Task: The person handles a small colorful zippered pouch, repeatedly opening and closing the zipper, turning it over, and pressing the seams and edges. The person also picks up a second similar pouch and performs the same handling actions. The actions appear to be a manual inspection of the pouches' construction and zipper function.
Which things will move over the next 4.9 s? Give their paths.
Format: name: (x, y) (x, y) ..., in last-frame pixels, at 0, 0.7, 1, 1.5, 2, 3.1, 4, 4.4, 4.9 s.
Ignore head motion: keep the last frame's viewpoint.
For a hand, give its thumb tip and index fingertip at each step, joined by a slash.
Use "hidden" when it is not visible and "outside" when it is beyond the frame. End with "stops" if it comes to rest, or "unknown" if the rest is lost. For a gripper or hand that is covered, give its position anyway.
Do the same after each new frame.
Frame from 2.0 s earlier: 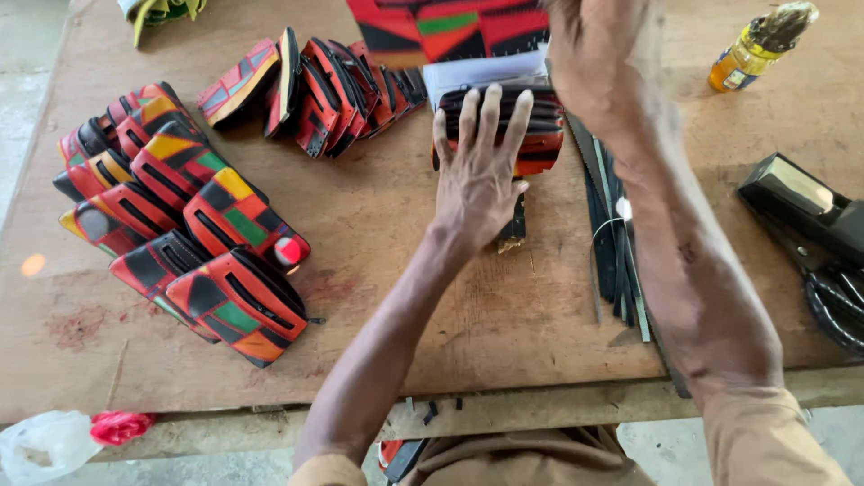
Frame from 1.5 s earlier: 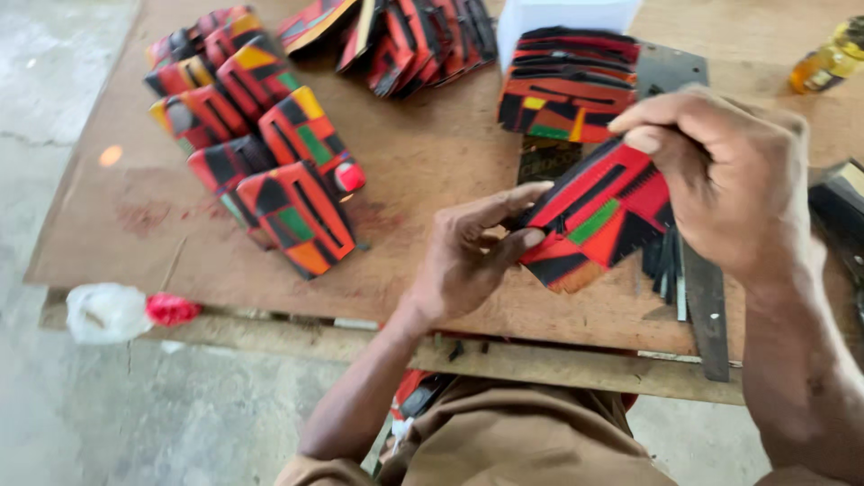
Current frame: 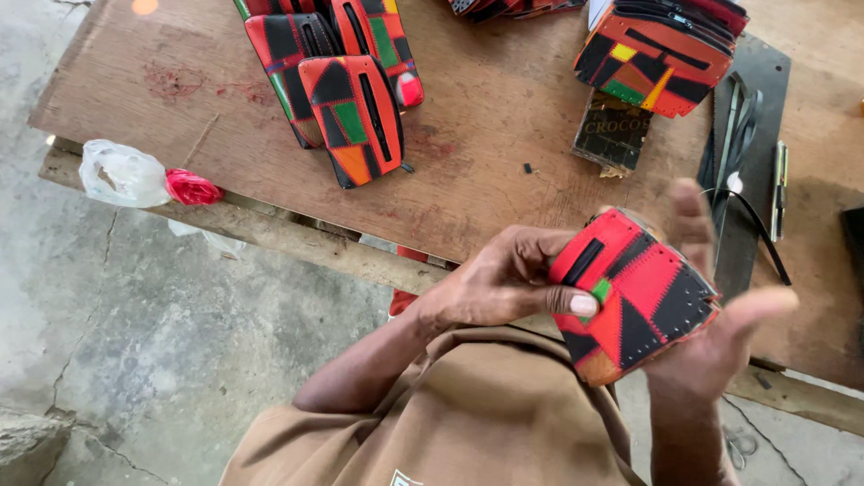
red and black patchwork zippered pouch: (630, 294) (604, 367) (552, 329) (556, 299) (554, 313) (562, 315) (556, 310) (557, 307) (557, 298)
left hand: (592, 304)/(613, 272) (553, 305)/(585, 324) (549, 312)/(558, 302) (558, 279)/(562, 262) (553, 299)/(545, 290) (553, 302)/(558, 292) (554, 301)/(551, 293) (548, 296)/(540, 292) (548, 297)/(535, 285)
right hand: (728, 300)/(653, 224) (641, 286)/(610, 313) (604, 315)/(584, 288) (579, 284)/(574, 266) (575, 311)/(576, 298) (584, 302)/(577, 295) (577, 295)/(582, 291) (575, 312)/(569, 285) (575, 308)/(569, 280)

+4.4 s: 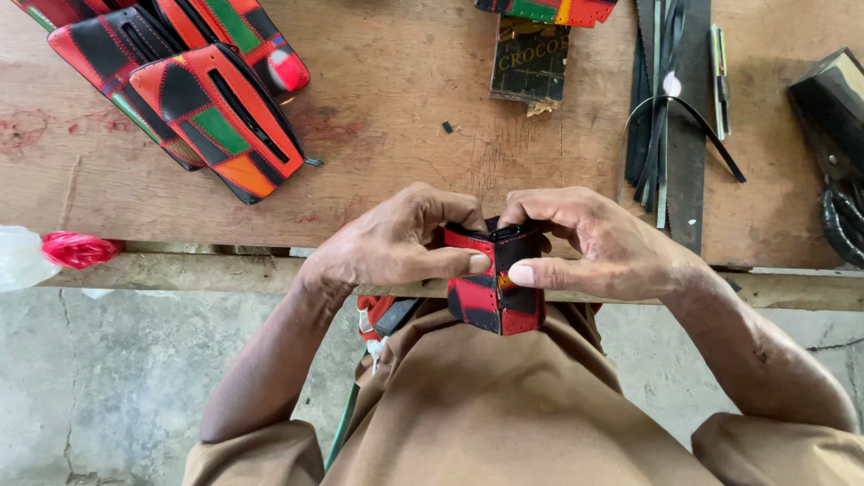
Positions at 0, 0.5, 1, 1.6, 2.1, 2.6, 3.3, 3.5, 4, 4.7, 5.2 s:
red and black patchwork zippered pouch: (495, 277) (492, 268) (493, 267) (490, 269) (504, 193) (503, 183) (516, 242) (512, 236) (507, 232) (507, 239) (518, 243)
left hand: (482, 268)/(477, 262) (481, 270)/(469, 257) (480, 281)/(486, 253) (475, 279)/(492, 245) (475, 215)/(496, 213) (492, 198)/(506, 195) (508, 249)/(509, 199) (508, 244)/(505, 223) (496, 220)/(495, 211) (496, 222)/(510, 215) (499, 230)/(511, 224)
right hand: (512, 281)/(506, 248) (510, 278)/(503, 243) (509, 281)/(506, 243) (500, 275)/(505, 240) (523, 228)/(533, 164) (519, 185)/(531, 184) (518, 232)/(516, 212) (516, 231)/(518, 211) (516, 212)/(521, 200) (516, 230)/(521, 216) (531, 236)/(529, 215)

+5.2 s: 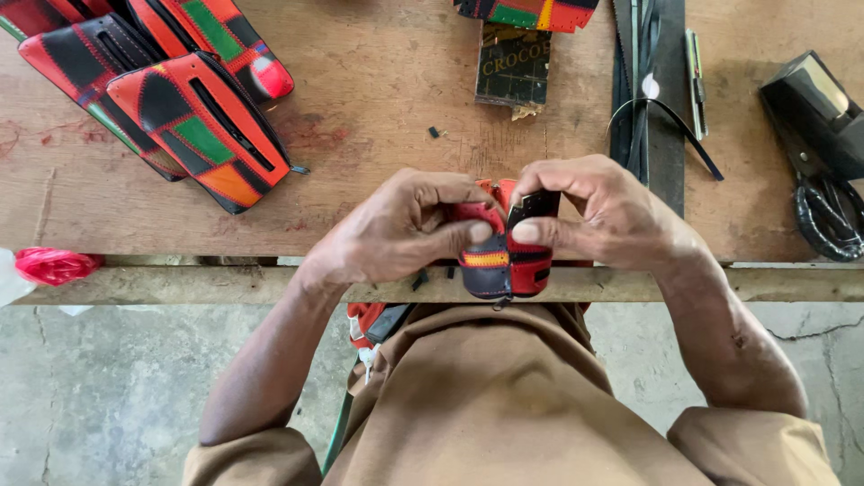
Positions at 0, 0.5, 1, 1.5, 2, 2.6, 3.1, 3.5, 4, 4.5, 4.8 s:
left hand: (485, 232)/(497, 225) (496, 234)/(505, 240) (503, 251)/(504, 252) (499, 256)/(497, 250) (498, 253)/(504, 240) (491, 248)/(489, 240) (493, 241)/(499, 226) (493, 246)/(494, 238) (497, 254)/(510, 228) (493, 262)/(504, 240) (489, 250)/(497, 235)
right hand: (516, 238)/(514, 216) (532, 245)/(541, 246) (528, 257)/(540, 256) (522, 259)/(540, 255) (528, 261)/(525, 250) (519, 255)/(517, 242) (518, 249)/(521, 237) (522, 253)/(527, 231) (521, 244)/(525, 230) (523, 262)/(535, 234) (516, 258)/(520, 235)

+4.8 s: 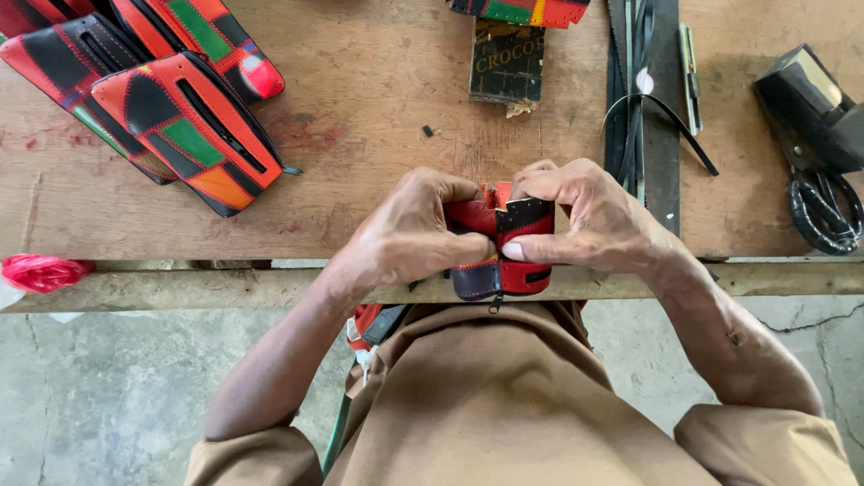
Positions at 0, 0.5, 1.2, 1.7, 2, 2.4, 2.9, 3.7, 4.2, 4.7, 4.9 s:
red and black patchwork zippered pouch: (499, 244) (498, 249) (483, 162) (476, 179) (475, 179) (478, 180) (482, 192) (487, 265) (485, 285) (502, 280) (503, 267)
left hand: (482, 250)/(490, 235) (481, 236)/(495, 236) (459, 205)/(468, 164) (467, 209)/(472, 169) (465, 231)/(474, 200) (470, 239)/(478, 207) (472, 258)/(486, 234) (476, 249)/(473, 229) (490, 263)/(476, 259) (504, 267)/(485, 260) (497, 269)/(484, 256)
right hand: (509, 257)/(513, 234) (511, 246)/(513, 234) (534, 186)/(543, 140) (532, 200)/(518, 152) (529, 214)/(516, 146) (515, 217)/(519, 151) (565, 187)/(505, 151) (511, 237)/(500, 226) (522, 258)/(530, 262) (526, 275)/(550, 259) (511, 270)/(527, 264)

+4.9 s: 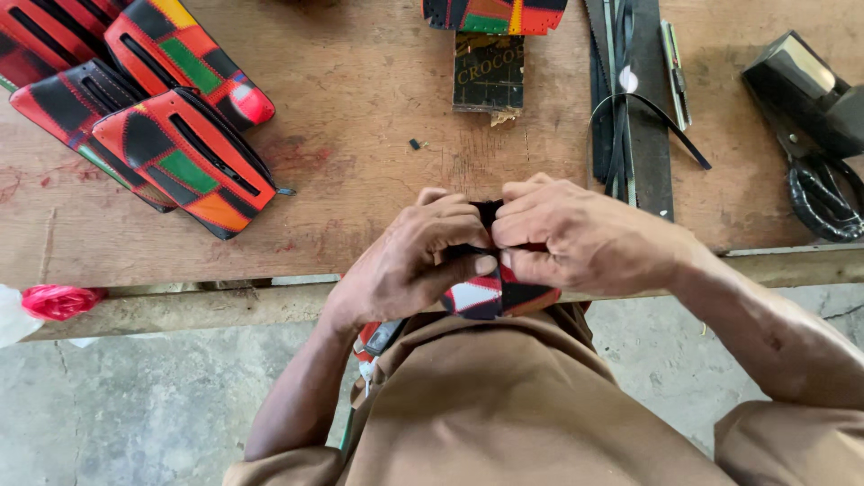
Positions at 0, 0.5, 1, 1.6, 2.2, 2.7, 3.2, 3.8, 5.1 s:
red and black patchwork zippered pouch: (497, 270) (484, 264) (489, 272) (486, 270) (460, 180) (454, 184) (452, 181) (494, 200) (488, 213)
left hand: (490, 272)/(477, 260) (471, 268)/(470, 236) (476, 286)/(474, 260) (480, 270)/(481, 252) (441, 216)/(441, 187) (457, 221)/(466, 214) (464, 218)/(471, 207) (477, 227)/(476, 141) (473, 211)/(463, 189)
right hand: (506, 273)/(522, 266) (497, 272)/(493, 243) (500, 289)/(497, 264) (509, 284)/(504, 263) (524, 188)/(533, 129) (482, 204)/(495, 148) (486, 193)/(496, 162) (506, 215)/(491, 183) (498, 204)/(505, 184)

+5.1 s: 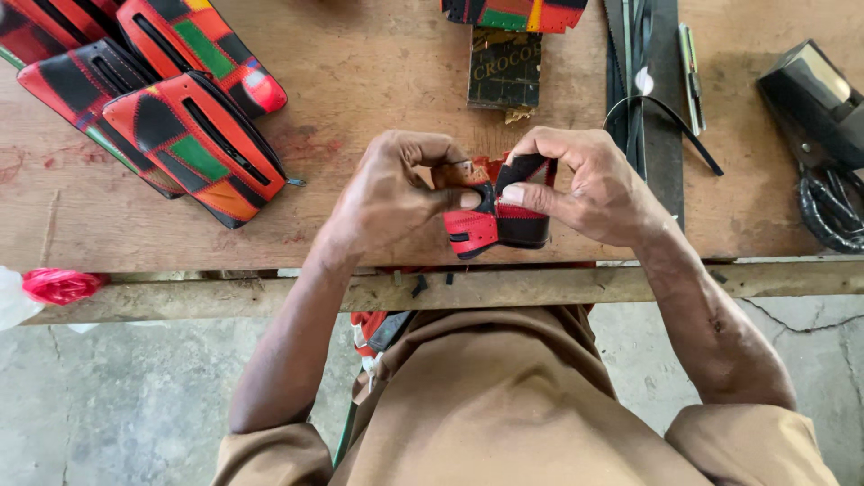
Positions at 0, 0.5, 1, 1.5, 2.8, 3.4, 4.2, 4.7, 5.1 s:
red and black patchwork zippered pouch: (495, 205) (496, 204) (496, 206) (499, 220) (497, 221) (498, 219) (499, 219) (501, 223) (506, 201)
left hand: (480, 203)/(470, 179) (491, 215)/(484, 192) (488, 221)/(480, 198) (489, 225)/(488, 222) (487, 221)/(484, 213) (487, 214)/(476, 208) (484, 207)/(469, 212) (491, 210)/(484, 216) (485, 197)/(488, 174)
right hand: (506, 196)/(514, 176) (501, 199)/(518, 180) (505, 208)/(514, 189) (516, 223)/(525, 219) (511, 222)/(520, 215) (508, 212)/(508, 202) (506, 218)/(516, 201) (511, 222)/(521, 202) (513, 194)/(519, 164)

